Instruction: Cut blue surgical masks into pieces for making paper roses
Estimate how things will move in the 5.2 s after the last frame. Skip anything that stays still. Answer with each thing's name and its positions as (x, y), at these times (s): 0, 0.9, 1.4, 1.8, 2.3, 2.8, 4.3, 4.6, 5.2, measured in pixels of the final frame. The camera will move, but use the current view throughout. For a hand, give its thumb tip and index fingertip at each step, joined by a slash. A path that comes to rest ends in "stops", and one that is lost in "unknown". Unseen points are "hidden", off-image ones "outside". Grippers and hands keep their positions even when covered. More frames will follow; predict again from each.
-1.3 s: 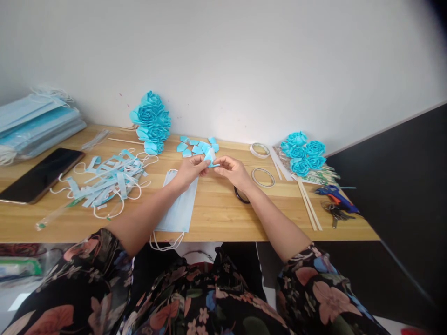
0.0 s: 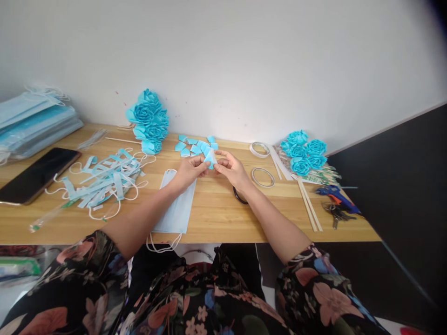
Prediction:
left hand: (216, 163)/(207, 169) (214, 161)/(206, 168) (213, 161)/(205, 168) (214, 163)/(206, 169) (215, 165)/(205, 171) (214, 174)/(206, 178) (218, 170)/(210, 173) stops
right hand: (213, 165)/(214, 153) (213, 165)/(214, 164) (215, 163)/(217, 165) (213, 163)/(216, 154) (213, 164)/(214, 155) (211, 170)/(212, 167) (216, 165)/(209, 165) (217, 165)/(208, 164) (219, 160)/(213, 165)

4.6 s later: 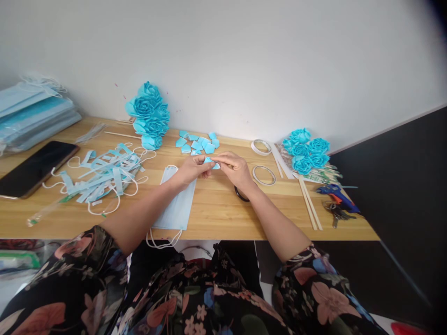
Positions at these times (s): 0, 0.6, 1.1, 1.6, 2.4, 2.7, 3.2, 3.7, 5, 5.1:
right hand: (219, 162)/(209, 161) (221, 156)/(214, 162) (216, 160)/(212, 155) (220, 157)/(213, 156) (215, 163)/(215, 162) (217, 162)/(213, 164) (220, 161)/(207, 159) (222, 154)/(213, 152) (217, 159)/(217, 161) (215, 162)/(216, 163)

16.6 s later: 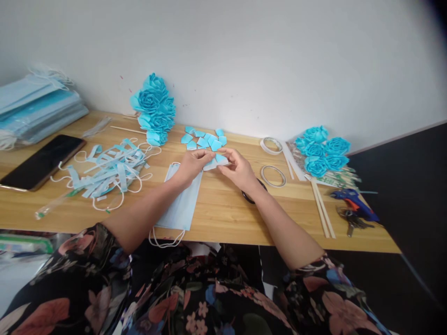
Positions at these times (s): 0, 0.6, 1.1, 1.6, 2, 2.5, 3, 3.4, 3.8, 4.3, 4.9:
small blue mask fabric piece: (217, 162) (214, 163) (215, 163) (220, 163) (224, 160) (223, 160) (219, 154) stops
right hand: (218, 167)/(216, 152) (219, 164)/(219, 163) (220, 162)/(216, 155) (220, 162)/(219, 150) (223, 159)/(225, 145) (222, 160)/(223, 145) (227, 156)/(225, 143) (222, 165)/(215, 160) (220, 161)/(219, 162) (221, 160)/(223, 158) (219, 162)/(218, 155)

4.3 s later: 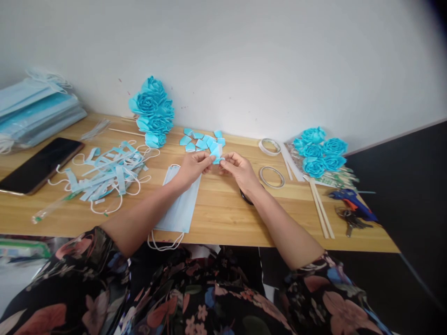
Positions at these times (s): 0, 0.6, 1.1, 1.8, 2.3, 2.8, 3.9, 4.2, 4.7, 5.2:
small blue mask fabric piece: (217, 154) (217, 155) (215, 160) (216, 163) stops
left hand: (220, 157)/(211, 167) (220, 158)/(216, 162) (215, 157)/(215, 157) (212, 160)/(217, 160) stops
right hand: (219, 161)/(221, 160) (218, 163)/(216, 157) (216, 165)/(215, 161) stops

